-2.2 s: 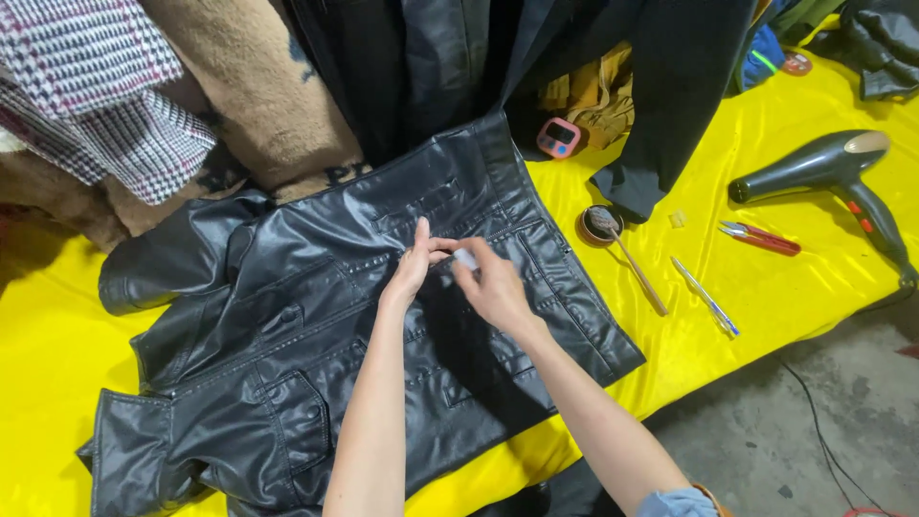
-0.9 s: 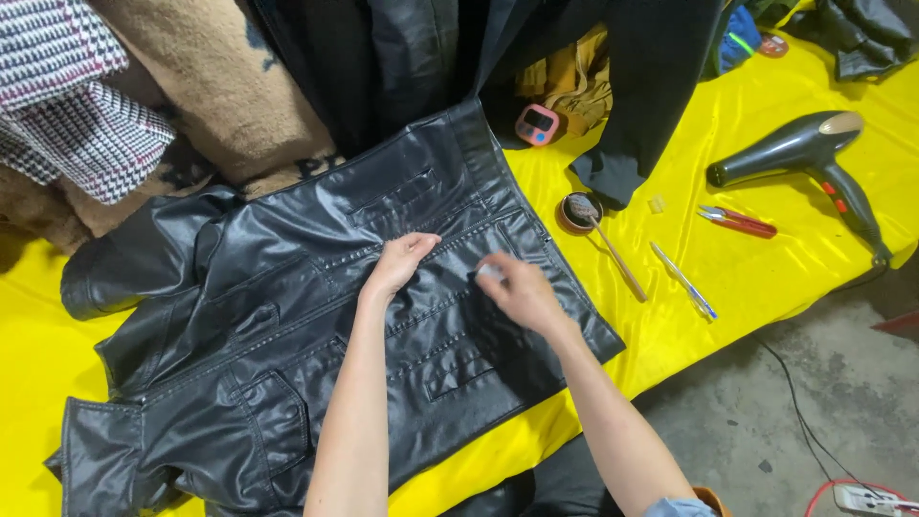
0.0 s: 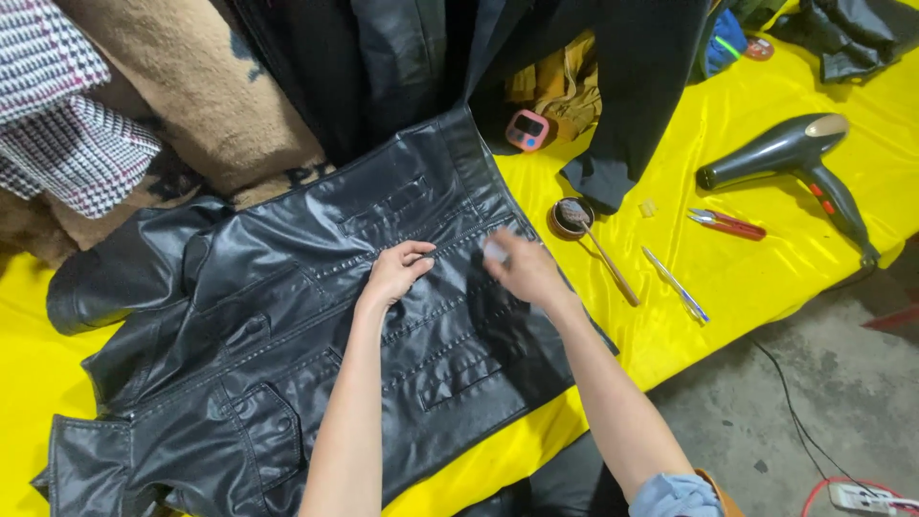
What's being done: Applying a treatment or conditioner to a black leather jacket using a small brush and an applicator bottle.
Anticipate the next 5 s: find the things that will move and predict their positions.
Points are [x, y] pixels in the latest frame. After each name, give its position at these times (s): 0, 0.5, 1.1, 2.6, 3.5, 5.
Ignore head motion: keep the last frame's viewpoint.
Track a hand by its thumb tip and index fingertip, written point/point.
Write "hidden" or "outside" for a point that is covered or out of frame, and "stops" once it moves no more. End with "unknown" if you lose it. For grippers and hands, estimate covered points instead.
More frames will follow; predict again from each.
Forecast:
small clear applicator bottle with white top: [495, 251] [461, 246] [492, 248] [496, 227] [433, 286] [510, 233]
left hand: [434, 262]/[435, 247] [400, 227]/[433, 243] [405, 228]/[432, 243] [416, 231]/[432, 243] [398, 222]/[432, 241] [433, 268]/[432, 247]
right hand: [485, 261]/[484, 244] [448, 248]/[450, 231] [480, 250]/[480, 236] [484, 224]/[484, 212] [418, 289]/[419, 279] [496, 238]/[496, 229]

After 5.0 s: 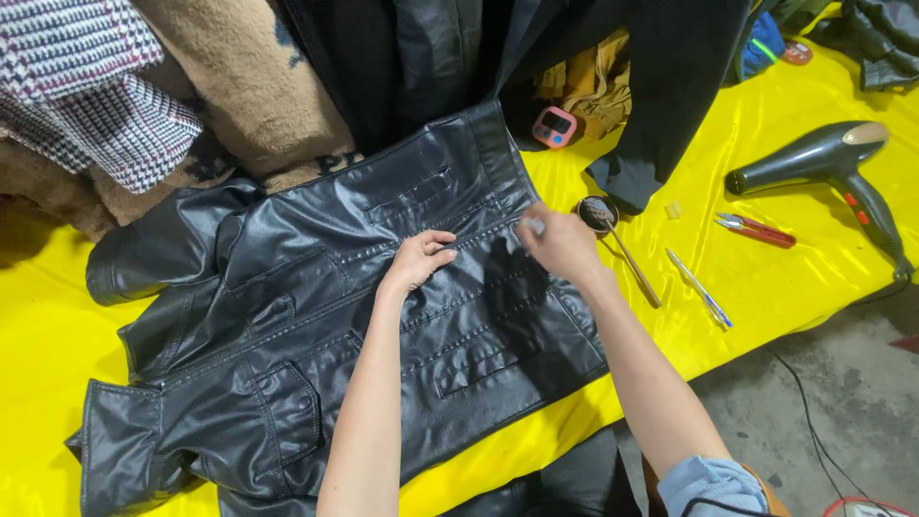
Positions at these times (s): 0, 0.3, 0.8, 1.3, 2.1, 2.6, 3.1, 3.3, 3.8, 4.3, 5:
small clear applicator bottle with white top: [534, 225] [533, 224] [499, 258] [485, 240] [494, 275] [557, 226] [810, 228] [819, 243] [788, 239] [739, 219] [716, 219]
left hand: [455, 257]/[455, 237] [456, 256]/[456, 236] [454, 252]/[458, 238] [435, 219]/[455, 232] [448, 245]/[454, 237] [447, 247]/[454, 235] [444, 250]/[452, 238] stops
right hand: [520, 230]/[520, 221] [517, 226]/[515, 216] [490, 266]/[488, 256] [476, 241]/[474, 229] [481, 282]/[480, 277] [538, 230]/[530, 210] [797, 220]/[805, 218] [808, 231]/[816, 233] [786, 230]/[798, 229] [733, 219]/[748, 209] [721, 224]/[773, 190]

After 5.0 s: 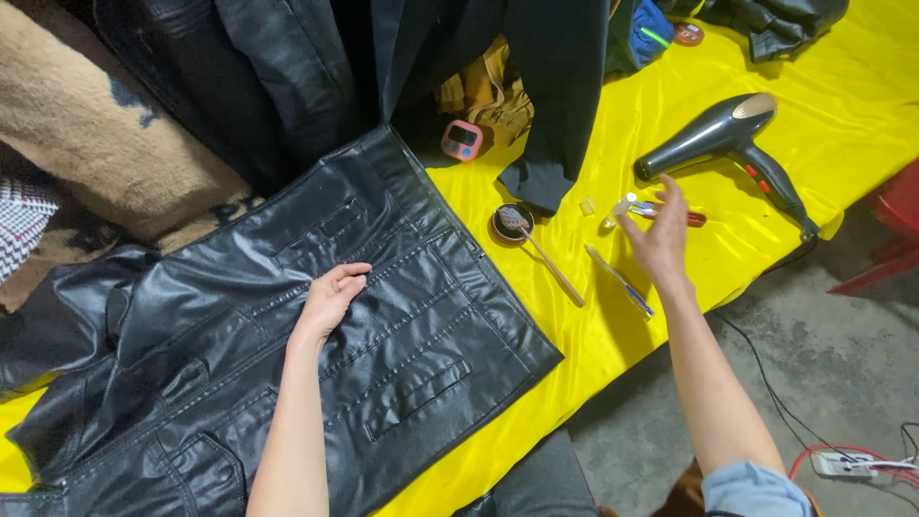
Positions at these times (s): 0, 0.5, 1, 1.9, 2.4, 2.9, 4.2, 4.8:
small long-handled brush: [544, 258] [537, 254] [549, 243] [551, 244] [545, 245] [549, 248] [550, 240] [555, 245]
right hand: [621, 216]/[660, 177] [547, 276]/[552, 271] [555, 259]/[547, 242] [554, 257]/[544, 244] [548, 257]/[538, 241] [553, 256]/[543, 244] [556, 254]/[546, 243] [564, 251]/[556, 249]

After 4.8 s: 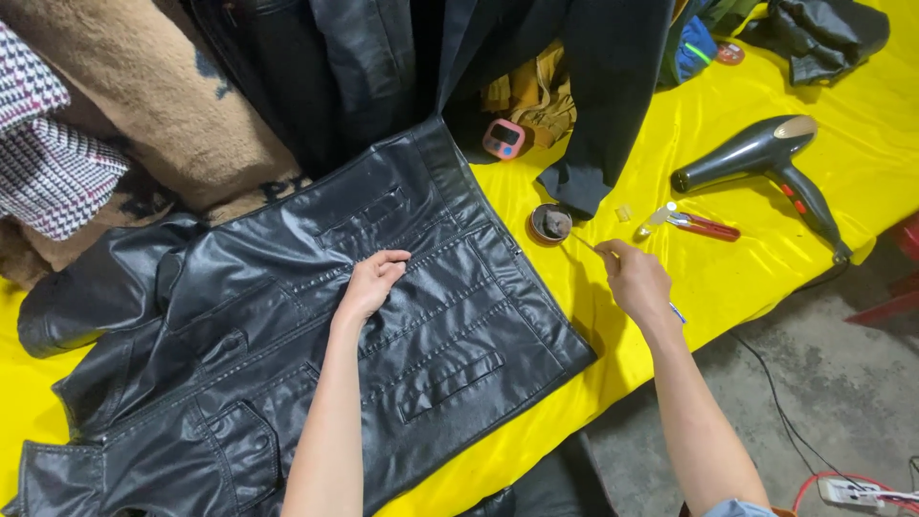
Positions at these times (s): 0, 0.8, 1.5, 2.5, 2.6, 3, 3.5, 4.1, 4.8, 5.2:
small long-handled brush: [593, 248] [461, 297] [463, 298] [492, 306] [450, 335] [466, 317] [431, 319] [482, 293] [435, 334] [442, 337]
left hand: [399, 269]/[407, 255] [382, 241]/[408, 251] stops
right hand: [602, 254]/[594, 252] [480, 333]/[467, 304] [484, 331]/[467, 305] [507, 344]/[496, 315] [474, 370]/[457, 346] [487, 353]/[473, 327] [451, 348]/[436, 328] [494, 327]/[479, 301] [459, 360]/[437, 340] [464, 365]/[445, 344]

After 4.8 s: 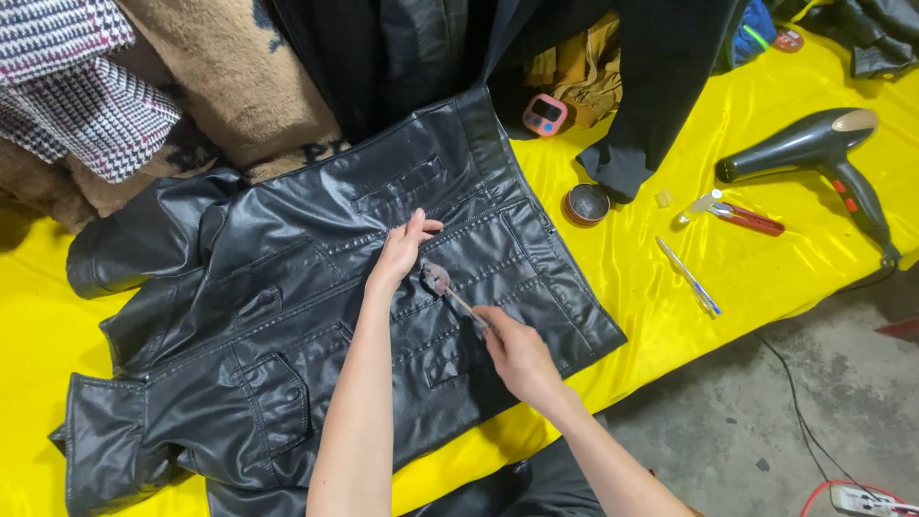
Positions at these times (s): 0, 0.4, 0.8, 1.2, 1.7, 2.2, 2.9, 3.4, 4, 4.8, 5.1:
small long-handled brush: [465, 307] [472, 311] [487, 304] [501, 296] [474, 309] [472, 281] [479, 284] [467, 304] [532, 282] [490, 292] [475, 287]
right hand: [488, 335]/[467, 313] [493, 340]/[475, 318] [509, 335]/[492, 312] [520, 328]/[506, 304] [495, 339]/[478, 314] [495, 315]/[481, 288] [498, 317]/[479, 288] [493, 332]/[471, 307] [552, 321]/[533, 287] [515, 322]/[498, 298] [493, 317]/[475, 288]

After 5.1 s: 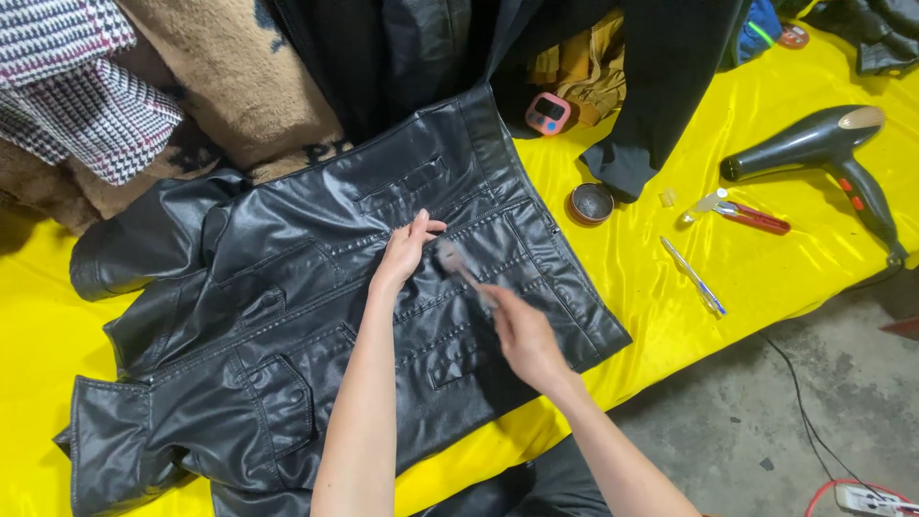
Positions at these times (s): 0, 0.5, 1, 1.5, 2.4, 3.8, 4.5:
small long-handled brush: [477, 287] [471, 300] [491, 298] [520, 287] [514, 267] [499, 292] [521, 282]
right hand: [495, 318]/[477, 288] [497, 328]/[476, 302] [512, 331]/[495, 302] [541, 326]/[521, 294] [531, 300]/[515, 270] [520, 327]/[503, 298] [540, 320]/[523, 286]

